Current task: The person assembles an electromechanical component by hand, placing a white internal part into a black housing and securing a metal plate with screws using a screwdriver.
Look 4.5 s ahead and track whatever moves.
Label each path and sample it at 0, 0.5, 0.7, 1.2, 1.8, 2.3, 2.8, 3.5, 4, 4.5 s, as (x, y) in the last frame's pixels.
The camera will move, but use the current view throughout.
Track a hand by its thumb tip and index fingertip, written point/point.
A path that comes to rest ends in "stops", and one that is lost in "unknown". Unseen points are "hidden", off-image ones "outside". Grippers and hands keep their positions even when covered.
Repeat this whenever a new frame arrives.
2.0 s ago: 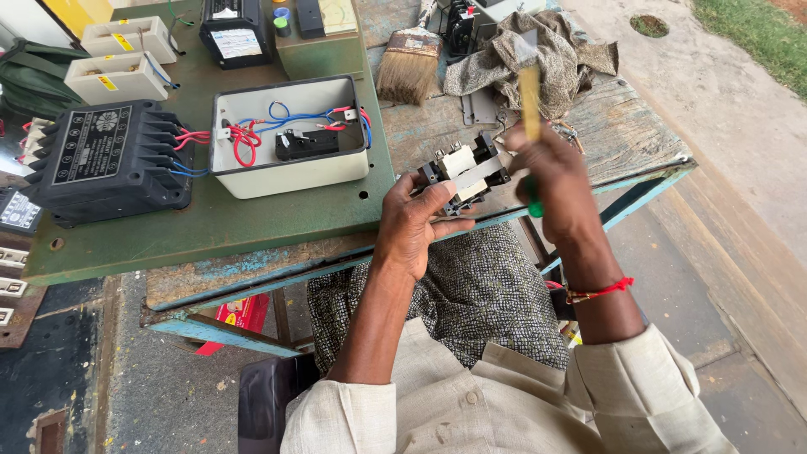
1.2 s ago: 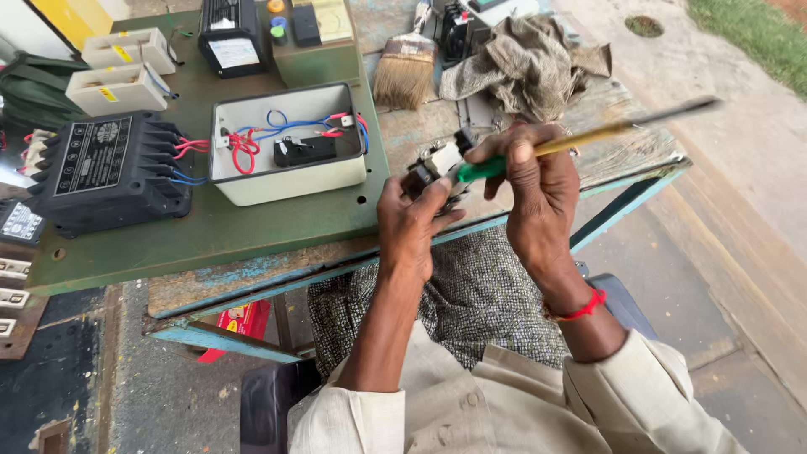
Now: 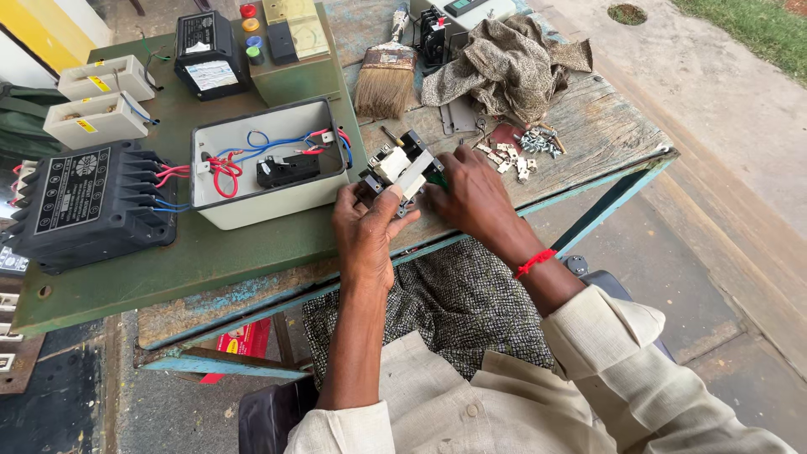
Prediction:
black and white contactor housing: (400, 172) (403, 173) (400, 175) (398, 176) (399, 177) (400, 177) (394, 181) (387, 182) stops
grey metal plate: (459, 117) (459, 117) (459, 117) (456, 118) (452, 118) (458, 128) (451, 143) (421, 176) stops
right hand: (429, 188)/(443, 169) (492, 140)/(492, 139) (465, 130)/(466, 129) (451, 121)/(458, 126) (479, 92)/(472, 102) (477, 108)/(465, 110) (463, 118)/(450, 110) (445, 160)/(451, 178) (435, 181)/(441, 148) (446, 175)/(454, 155)

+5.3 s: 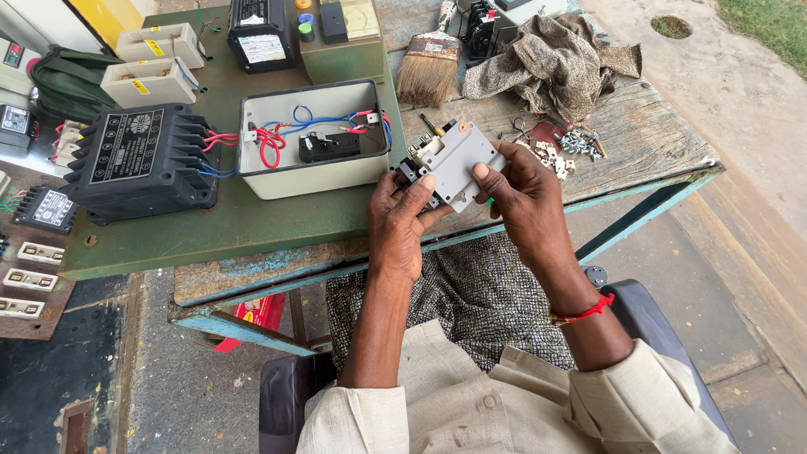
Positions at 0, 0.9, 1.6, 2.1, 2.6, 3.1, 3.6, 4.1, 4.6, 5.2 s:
black and white contactor housing: (426, 161) (443, 179) (436, 182) stops
grey metal plate: (463, 165) (474, 192) (468, 194) (466, 195) (464, 197) stops
left hand: (427, 181)/(422, 168) (429, 194)/(440, 190) (430, 196)/(443, 186) (441, 202)/(443, 185) stops
right hand: (476, 170)/(481, 148) (493, 237)/(486, 146) (483, 232)/(477, 142) (481, 236)/(475, 147) (478, 238)/(473, 148) stops

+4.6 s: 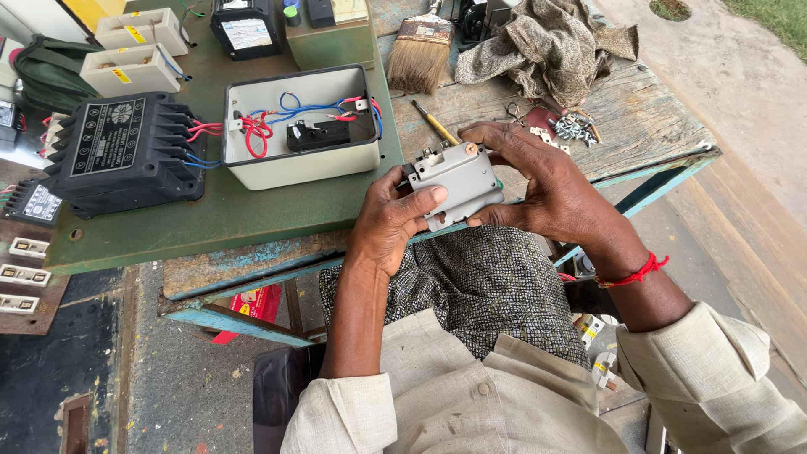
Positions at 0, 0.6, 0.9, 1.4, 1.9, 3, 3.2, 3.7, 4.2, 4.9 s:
black and white contactor housing: (426, 169) (425, 169) (424, 168) (424, 167) (431, 167) (432, 162) (432, 164) (436, 161) (469, 166) (464, 166)
grey metal plate: (456, 184) (455, 185) (456, 184) (455, 183) (457, 186) (459, 184) (460, 184) (462, 183) (494, 188) (492, 186)
left hand: (437, 194)/(434, 173) (434, 194)/(433, 173) (435, 193)/(434, 173) (434, 192)/(433, 171) (438, 193)/(438, 169) (453, 194)/(433, 157) (458, 196)/(436, 165) (456, 193)/(442, 165) (490, 196)/(471, 167) (490, 195)/(466, 169)
right hand: (472, 228)/(463, 132) (470, 228)/(461, 134) (470, 227)/(461, 133) (470, 227)/(461, 134) (475, 193)/(470, 150) (478, 172)/(467, 142) (479, 175)/(467, 151) (481, 176)/(469, 150) (614, 142)/(608, 133) (596, 138)/(598, 134)

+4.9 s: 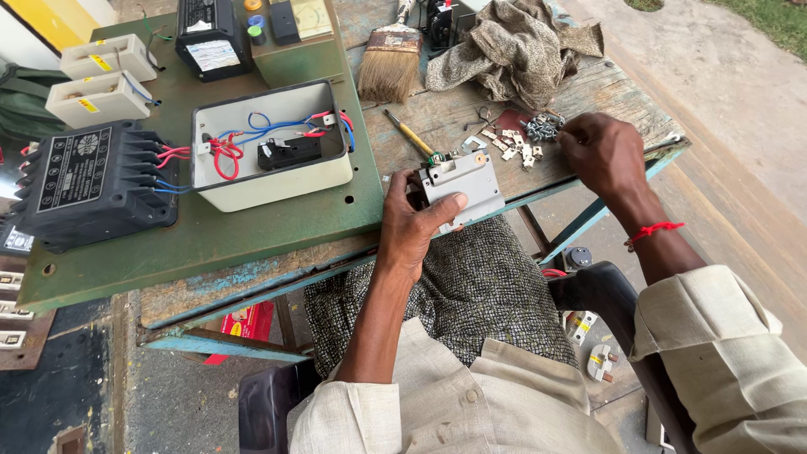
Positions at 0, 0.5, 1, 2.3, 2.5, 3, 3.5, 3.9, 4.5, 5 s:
black and white contactor housing: (434, 173) (426, 170) (419, 179) (413, 189) (413, 188) (413, 190) (414, 191) (414, 191) (417, 190) (424, 179)
grey metal plate: (463, 190) (453, 184) (449, 185) (446, 225) (445, 225) (446, 226) (447, 224) (447, 223) (449, 221) (457, 187)
small metal screw: hidden (517, 148) (445, 174) hidden hidden hidden hidden hidden hidden (472, 133)
right hand: (564, 134)/(566, 130) (532, 147)/(527, 140) (465, 183)/(454, 170) (425, 195)/(423, 175) (424, 195)/(421, 177) (424, 199)/(427, 183) (417, 192)/(438, 185) (419, 194)/(437, 185) (437, 184)/(438, 173) (483, 118)/(481, 124)

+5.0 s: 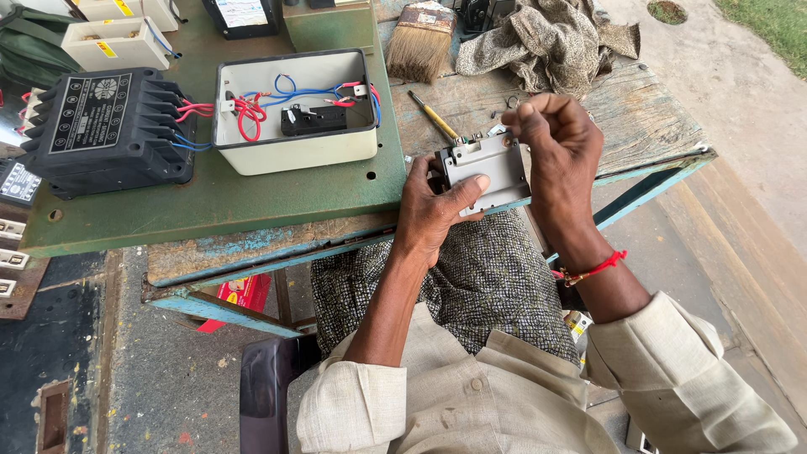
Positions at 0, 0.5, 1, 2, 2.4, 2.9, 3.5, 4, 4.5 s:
black and white contactor housing: (454, 164) (457, 172) (455, 171) (443, 174) stops
grey metal plate: (487, 175) (492, 184) (490, 183) (476, 212) stops
right hand: (527, 106)/(524, 112) (494, 102)/(486, 112) (497, 103)/(488, 113) (461, 184)/(461, 160) (458, 177)/(455, 159) (458, 179)/(458, 163) (446, 184)/(458, 165) stops

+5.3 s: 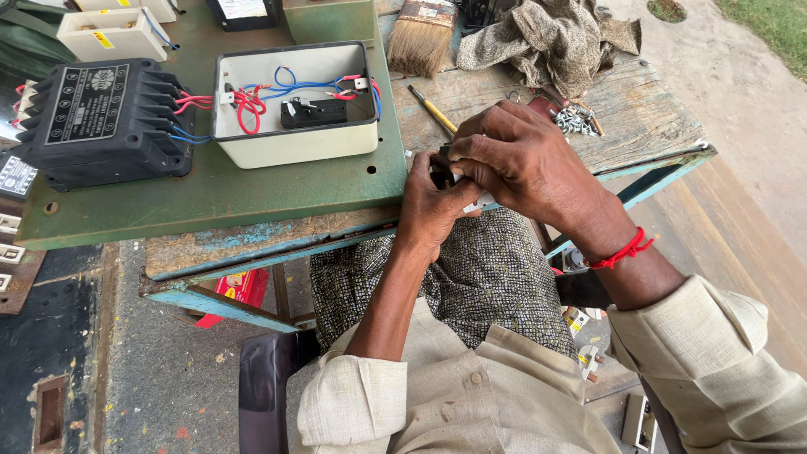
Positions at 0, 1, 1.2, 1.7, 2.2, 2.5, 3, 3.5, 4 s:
black and white contactor housing: (443, 170) (443, 170) (444, 171) (442, 174) (440, 171) (441, 171) (443, 171) (472, 125) (475, 109)
grey metal plate: (480, 199) (481, 202) (480, 202) (476, 206) (472, 203) (473, 203) (473, 205) (497, 146) (500, 126)
small metal screw: (451, 165) (451, 161) (452, 161) hidden hidden hidden hidden (462, 139) (461, 123)
left hand: (484, 179)/(457, 161) (487, 182)/(458, 160) (487, 182)/(460, 161) (482, 185)/(458, 160) (481, 182)/(458, 159) (483, 182)/(459, 159) (485, 183)/(461, 157) (493, 156)/(466, 131) (498, 135)/(479, 110)
right hand: (460, 175)/(453, 155) (453, 176)/(462, 151) (456, 172)/(463, 156) (460, 171)/(461, 152) (455, 166)/(468, 150) (460, 166)/(469, 150) (461, 169)/(474, 154) (614, 110)/(610, 101) (606, 124)/(602, 110)

